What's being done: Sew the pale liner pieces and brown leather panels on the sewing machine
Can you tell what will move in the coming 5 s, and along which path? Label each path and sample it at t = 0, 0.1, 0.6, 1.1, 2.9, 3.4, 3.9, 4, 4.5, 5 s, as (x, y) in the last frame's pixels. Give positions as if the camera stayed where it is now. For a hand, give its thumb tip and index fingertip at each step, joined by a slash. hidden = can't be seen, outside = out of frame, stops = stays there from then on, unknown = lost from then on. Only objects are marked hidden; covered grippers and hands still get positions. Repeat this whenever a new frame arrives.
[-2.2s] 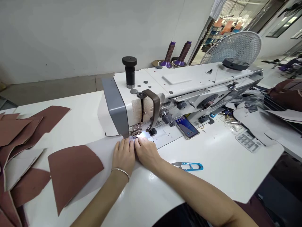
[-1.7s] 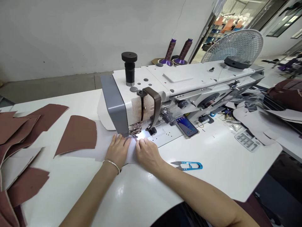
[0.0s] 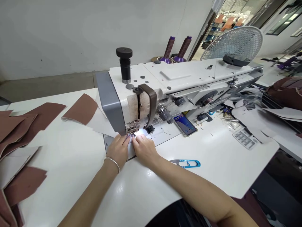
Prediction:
brown leather panel with pale liner: (97, 120) (96, 120) (85, 135) (76, 152) (75, 147) (59, 142) (130, 202) (129, 195) (131, 202) (133, 192)
left hand: (125, 143)/(131, 137) (125, 144)/(131, 137) (127, 143)/(128, 138) (127, 140)/(130, 141) (118, 140)/(123, 135) unknown
right hand: (136, 142)/(134, 143) (136, 142)/(134, 143) (136, 143)/(133, 142) (134, 141)/(134, 143) (138, 144)/(135, 145) (136, 144)/(135, 145) (139, 148)/(136, 148) (139, 150)/(136, 150) (136, 149)/(135, 148) (137, 147)/(134, 147)

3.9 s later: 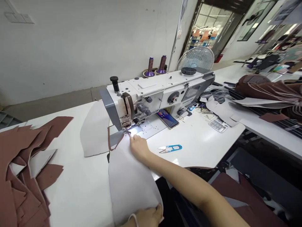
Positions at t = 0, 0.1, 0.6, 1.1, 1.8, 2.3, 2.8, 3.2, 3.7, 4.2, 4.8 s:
brown leather panel with pale liner: (130, 180) (128, 174) (131, 181) (131, 173) (132, 175) (133, 173) (132, 171) (132, 168) (130, 164) (129, 157) (128, 152)
left hand: outside/(162, 221) (153, 200)/(153, 203) (125, 143)/(131, 139) (125, 140)/(129, 135) (125, 140)/(129, 136) (124, 140)/(129, 136) (124, 141)/(127, 137) (124, 142)/(127, 137) (125, 142)/(127, 137) (125, 142)/(128, 138) (123, 142)/(128, 137)

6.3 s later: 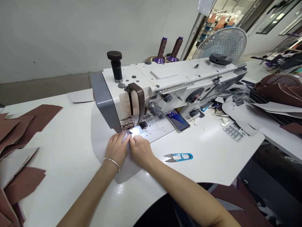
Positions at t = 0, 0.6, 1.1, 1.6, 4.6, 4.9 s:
brown leather panel with pale liner: (101, 136) (100, 132) (100, 129) (101, 127) (104, 115) (104, 115)
left hand: (124, 142)/(130, 136) (123, 142)/(129, 136) (123, 142)/(130, 136) (127, 145)/(130, 143) (45, 219)/(58, 202) outside/(56, 210)
right hand: (133, 143)/(131, 143) (134, 143)/(131, 144) (134, 143)/(131, 143) (133, 143)/(132, 145) (136, 161)/(137, 152) (135, 155)/(134, 152)

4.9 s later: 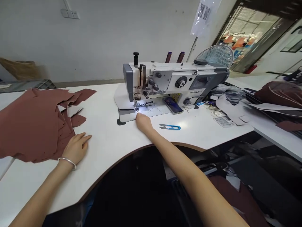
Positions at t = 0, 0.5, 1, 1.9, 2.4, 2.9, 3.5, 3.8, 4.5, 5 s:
brown leather panel with pale liner: hidden hidden hidden (22, 109) (99, 109) (111, 123) (113, 120) stops
left hand: (87, 141)/(90, 136) (86, 141)/(91, 136) (86, 141)/(90, 136) (35, 120)/(38, 118) (96, 115)/(97, 110) (128, 131)/(133, 129) (130, 113)/(135, 112) stops
right hand: (139, 117)/(138, 118) (139, 118)/(139, 119) (138, 118)/(138, 119) (136, 118)/(136, 121) (113, 115)/(116, 122) (134, 117)/(134, 119) (142, 115)/(140, 116) stops

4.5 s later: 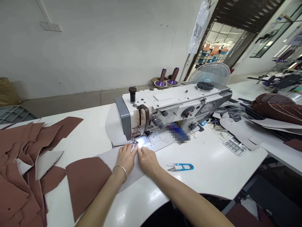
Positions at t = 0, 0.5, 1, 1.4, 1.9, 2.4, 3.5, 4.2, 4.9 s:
brown leather panel with pale liner: (107, 169) (106, 169) (107, 165) (107, 165) (106, 165) (106, 161) (109, 146) (111, 135) (110, 132)

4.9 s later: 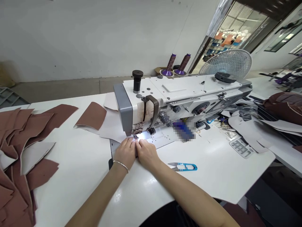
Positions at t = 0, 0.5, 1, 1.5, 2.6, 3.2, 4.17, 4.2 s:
brown leather panel with pale liner: (108, 124) (106, 122) (105, 122) (105, 122) (92, 144) stops
left hand: (132, 145)/(135, 141) (129, 144)/(133, 138) (128, 144)/(132, 138) (130, 141)/(131, 136) (129, 143)/(134, 141) (128, 144)/(134, 142) (127, 142)/(133, 139) (127, 142)/(133, 139)
right hand: (138, 148)/(136, 144) (139, 147)/(136, 144) (139, 146)/(137, 145) (138, 145)/(136, 143) (139, 141)/(135, 142) (139, 145)/(138, 146) stops

